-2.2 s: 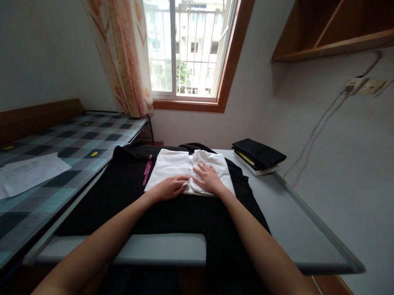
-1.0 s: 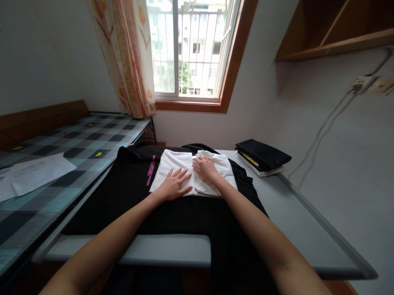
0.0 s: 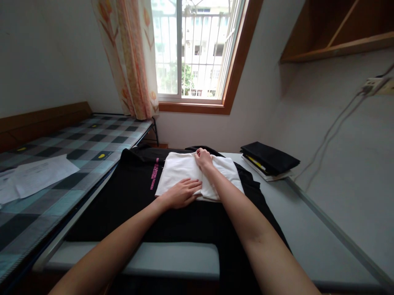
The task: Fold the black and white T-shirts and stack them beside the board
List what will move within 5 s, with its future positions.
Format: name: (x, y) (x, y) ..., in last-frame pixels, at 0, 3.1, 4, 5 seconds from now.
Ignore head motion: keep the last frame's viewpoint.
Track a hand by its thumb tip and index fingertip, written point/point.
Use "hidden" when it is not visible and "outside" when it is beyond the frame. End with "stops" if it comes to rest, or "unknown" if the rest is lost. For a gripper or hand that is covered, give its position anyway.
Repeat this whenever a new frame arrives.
right hand: (197, 153)/(197, 153) (218, 171)/(215, 169) (217, 170)/(215, 169) (209, 171)/(209, 167)

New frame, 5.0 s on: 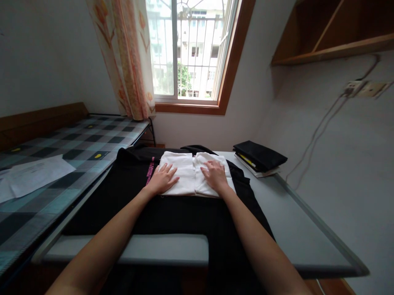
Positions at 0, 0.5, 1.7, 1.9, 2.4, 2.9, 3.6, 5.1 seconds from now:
right hand: (202, 168)/(203, 165) (195, 176)/(195, 169) (193, 176)/(193, 170) (193, 176)/(193, 170) (193, 176)/(193, 170) (193, 177)/(193, 170) (193, 176)/(193, 170) (196, 174)/(195, 172)

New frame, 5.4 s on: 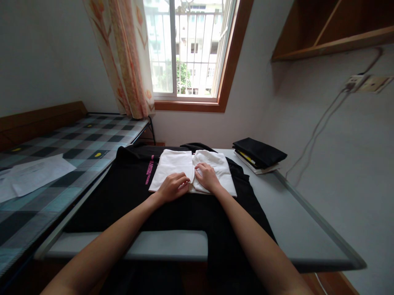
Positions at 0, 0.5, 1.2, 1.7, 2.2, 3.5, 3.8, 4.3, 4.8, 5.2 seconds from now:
left hand: (188, 184)/(189, 185) (190, 186)/(191, 187) (192, 192)/(192, 194) (190, 191)/(194, 188) (185, 190)/(189, 191) (179, 176)/(177, 166) (180, 180)/(179, 168) (165, 168)/(162, 161) (161, 164)/(159, 166) (159, 164)/(157, 165)
right hand: (195, 171)/(194, 170) (193, 173)/(192, 168) (193, 173)/(192, 169) (194, 173)/(192, 169) (194, 174)/(191, 170) (216, 161)/(218, 156) (194, 172)/(195, 163) (219, 163)/(219, 160) (225, 162)/(226, 167) (224, 162)/(226, 164)

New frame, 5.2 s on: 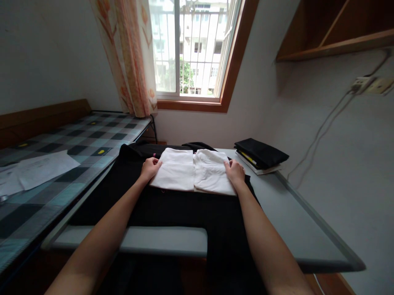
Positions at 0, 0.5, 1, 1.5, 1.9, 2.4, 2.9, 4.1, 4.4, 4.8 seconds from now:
white T-shirt: (194, 170) (193, 170) (193, 171) (194, 171) (194, 171) (192, 172) (192, 171) (192, 171) (192, 171) (213, 173)
left hand: (161, 162)/(159, 163) (161, 164)/(159, 164) (161, 164)/(160, 164) (161, 164)/(160, 164) (173, 167)/(171, 160) (199, 197)/(206, 189) (197, 190)/(202, 177) (195, 193)/(201, 184) (195, 192)/(201, 182) (192, 186)/(193, 177)
right hand: (225, 162)/(227, 164) (202, 166)/(200, 163) (196, 175)/(194, 167) (197, 175)/(196, 166) (200, 169)/(202, 159) (204, 162)/(208, 157) (218, 161)/(219, 157) (224, 163)/(225, 164) unknown

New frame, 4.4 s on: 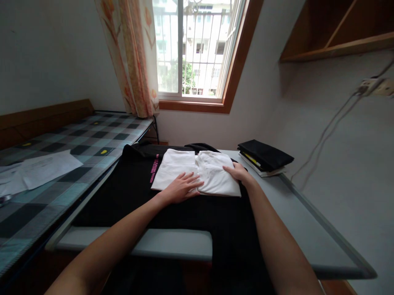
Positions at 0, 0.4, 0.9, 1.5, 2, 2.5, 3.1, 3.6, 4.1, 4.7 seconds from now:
white T-shirt: (196, 173) (217, 175) (205, 172) (194, 173) (193, 173) (194, 172) (193, 173) (194, 174) (183, 181) (180, 180)
left hand: (199, 194)/(205, 184) (196, 188)/(197, 178) (186, 164)/(190, 163) (184, 172)/(181, 160) (178, 174)/(179, 164) (194, 184)/(193, 170) (180, 174)/(177, 169) (183, 180)/(181, 164) (164, 177)/(171, 166) (167, 176)/(159, 178)

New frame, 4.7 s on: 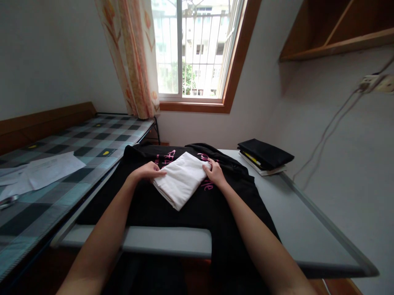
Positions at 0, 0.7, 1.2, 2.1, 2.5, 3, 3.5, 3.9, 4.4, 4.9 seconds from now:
white T-shirt: (180, 179) (184, 169) (183, 173) (190, 173) (192, 166) (193, 155) (194, 162) stops
left hand: (167, 176)/(159, 178) (162, 161)/(160, 158) (165, 168)/(161, 159) (173, 168)/(174, 162) (171, 156)/(169, 150) (170, 153)/(166, 150) (168, 171)/(172, 170) (169, 172)/(172, 173) (178, 167)/(181, 166) (184, 173)/(185, 164)
right hand: (204, 166)/(206, 159) (210, 166)/(207, 158) (203, 168)/(208, 166) (213, 161)/(210, 152) (214, 157)/(216, 157) (216, 155)/(219, 150) (215, 171)/(216, 172) (213, 169)/(215, 172) (202, 165)/(201, 158) (196, 172)/(195, 162)

